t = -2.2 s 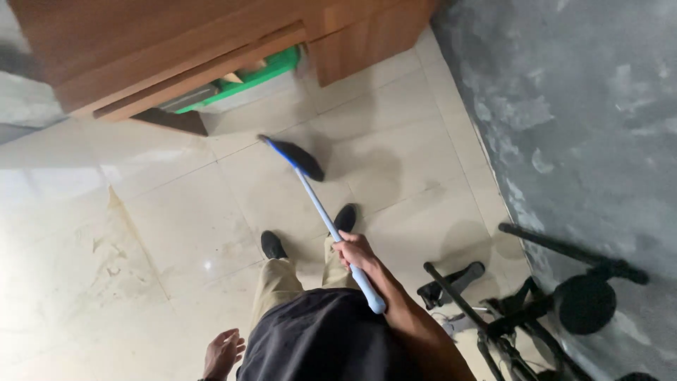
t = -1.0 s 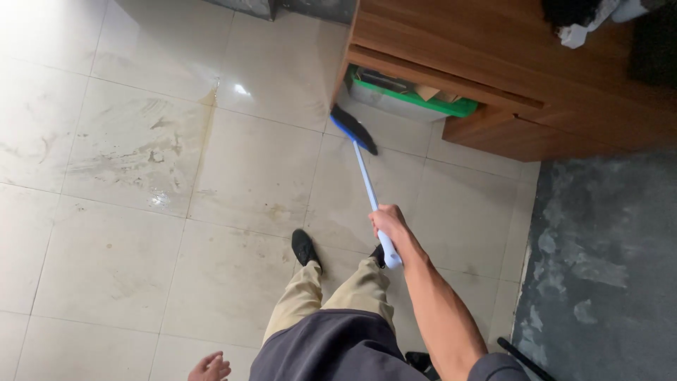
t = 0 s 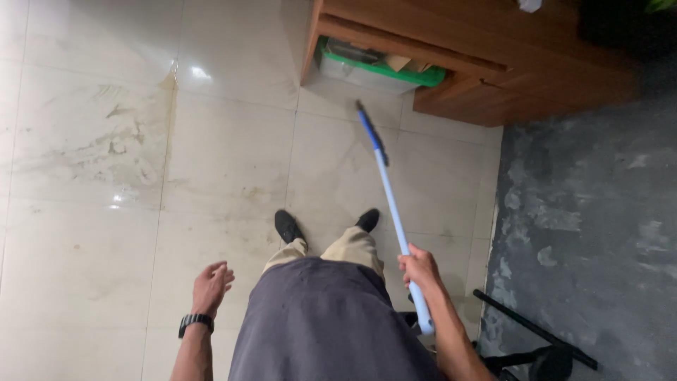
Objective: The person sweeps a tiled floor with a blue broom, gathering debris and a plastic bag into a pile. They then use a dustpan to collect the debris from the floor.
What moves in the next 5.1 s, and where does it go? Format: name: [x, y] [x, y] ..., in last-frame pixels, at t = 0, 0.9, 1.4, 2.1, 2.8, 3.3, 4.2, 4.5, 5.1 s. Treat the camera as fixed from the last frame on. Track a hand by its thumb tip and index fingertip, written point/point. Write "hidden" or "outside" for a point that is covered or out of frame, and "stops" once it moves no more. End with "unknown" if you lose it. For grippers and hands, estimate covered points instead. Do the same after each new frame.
blue broom: [390, 201] [286, 151] [289, 108] outside [129, 48] [152, 137] outside outside outside
left hand: [224, 268]/[227, 266] [212, 347]/[217, 346] [114, 230]/[122, 233] [80, 256]/[89, 258] outside outside outside outside outside
right hand: [400, 258]/[407, 241] [311, 199]/[318, 181] [296, 144]/[300, 143] [216, 2]/[220, 2] [133, 101]/[168, 105] [137, 167]/[138, 166] outside/[7, 151] outside outside

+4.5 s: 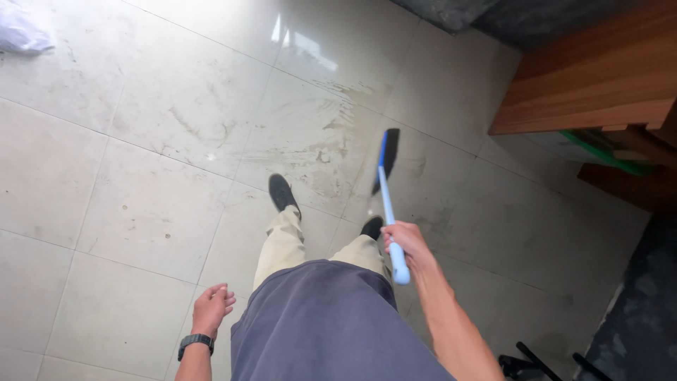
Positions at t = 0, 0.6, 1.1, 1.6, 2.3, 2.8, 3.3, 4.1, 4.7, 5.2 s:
blue broom: [387, 203] [268, 114] [312, 61] outside outside outside outside outside outside outside
left hand: [222, 286]/[227, 284] [142, 265]/[151, 263] [124, 267]/[134, 273] outside outside/[10, 205] outside outside outside outside outside
right hand: [382, 230]/[384, 230] [290, 172]/[301, 150] [312, 94]/[309, 96] outside outside outside outside outside outside outside

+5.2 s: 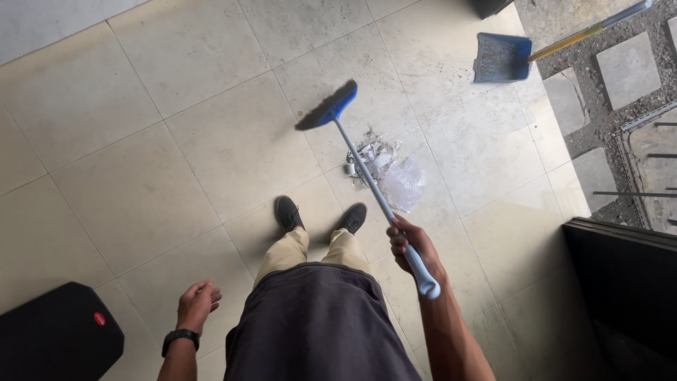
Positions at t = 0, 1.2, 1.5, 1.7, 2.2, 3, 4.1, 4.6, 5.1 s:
blue broom: [370, 182] [443, 182] [434, 224] [433, 211] [398, 205] [443, 232] [480, 230] [416, 222] [438, 204]
translucent plastic bag: [403, 183] [403, 183] [403, 183] [403, 183] [403, 183] [403, 183] [403, 183] [400, 189] [413, 163]
pile of paper scraps and debris: [370, 159] [370, 159] [370, 159] [370, 159] [370, 159] [411, 163] [395, 146] stops
left hand: [212, 283]/[213, 283] [257, 287]/[253, 291] [265, 272]/[263, 275] [271, 246]/[269, 247] [273, 266]/[270, 267] [309, 253]/[304, 254] [308, 133]/[303, 136] [309, 118]/[306, 121] [300, 112]/[297, 115]
right hand: [393, 221]/[393, 218] [446, 230]/[444, 220] [438, 277]/[439, 259] [435, 273]/[439, 256] [410, 244]/[407, 238] [461, 272]/[454, 265] [460, 287]/[460, 287] [392, 246]/[393, 254] [408, 241]/[411, 245]

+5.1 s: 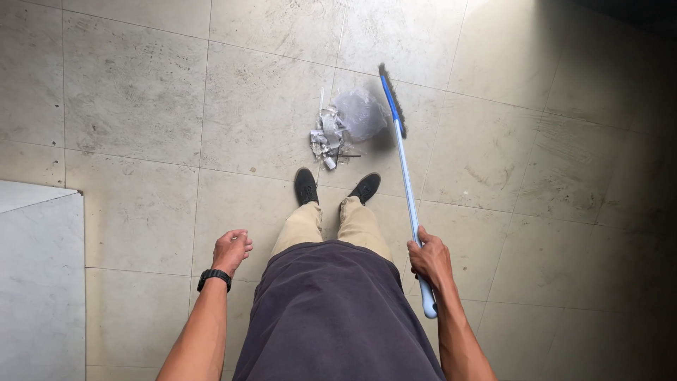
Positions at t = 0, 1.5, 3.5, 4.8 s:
blue broom: [406, 182] [344, 192] outside outside
translucent plastic bag: [361, 114] [347, 110] stops
left hand: [245, 236]/[246, 233] [247, 271]/[249, 268] outside outside
right hand: [413, 243]/[420, 233] [376, 249]/[378, 229] outside outside

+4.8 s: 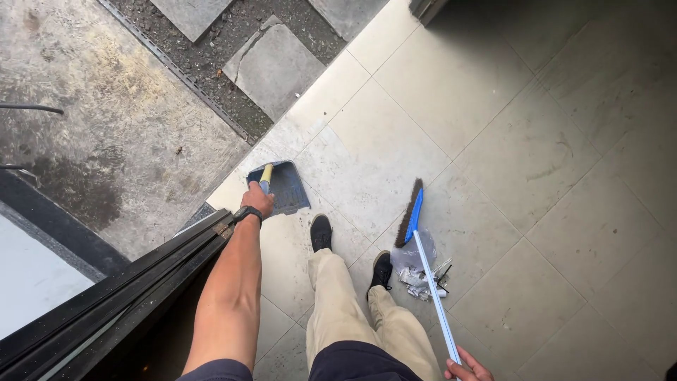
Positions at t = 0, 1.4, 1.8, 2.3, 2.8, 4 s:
blue broom: [431, 280] outside outside outside outside outside
blue long-handled dustpan: [280, 186] outside outside outside outside outside
translucent plastic bag: [410, 254] [410, 254] [410, 254] [410, 254] outside outside
pile of paper scraps and debris: [425, 282] [425, 282] [425, 282] [425, 282] outside outside
left hand: [271, 194]/[259, 193] outside outside outside outside outside
right hand: [448, 362]/[453, 349] outside outside outside outside outside

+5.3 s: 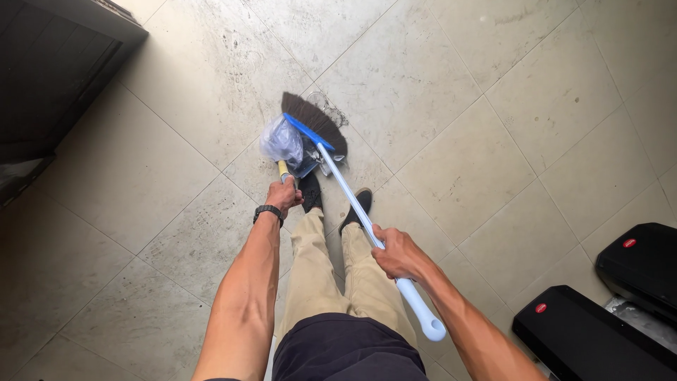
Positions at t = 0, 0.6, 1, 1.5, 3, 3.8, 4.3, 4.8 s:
blue broom: [355, 206] [409, 236] [361, 206] [380, 212] [313, 204] [361, 169] [344, 126] [330, 174]
blue long-handled dustpan: [294, 155] [288, 141] [266, 123] [246, 139] [217, 148] [213, 170] [239, 173] [251, 162]
translucent plastic bag: [281, 141] [276, 135] [252, 122] [236, 136] [211, 155] [202, 175] [230, 177] [241, 168]
pile of paper scraps and debris: [320, 157] [319, 144] [295, 125] [280, 141] [248, 140] [242, 163] [264, 164] [267, 148]
left hand: [292, 177]/[294, 187] [266, 168]/[271, 184] [252, 169]/[255, 187] [225, 178]/[224, 190] [182, 198]/[191, 209] [171, 238]/[174, 242] [215, 221]/[218, 226] [238, 188]/[250, 195]
right hand: [377, 248]/[377, 231] [423, 293]/[430, 266] [372, 246]/[377, 230] [390, 259]/[396, 237] [338, 256]/[342, 233] [393, 231]/[394, 201] [367, 174]/[373, 157] [364, 226]/[364, 202]

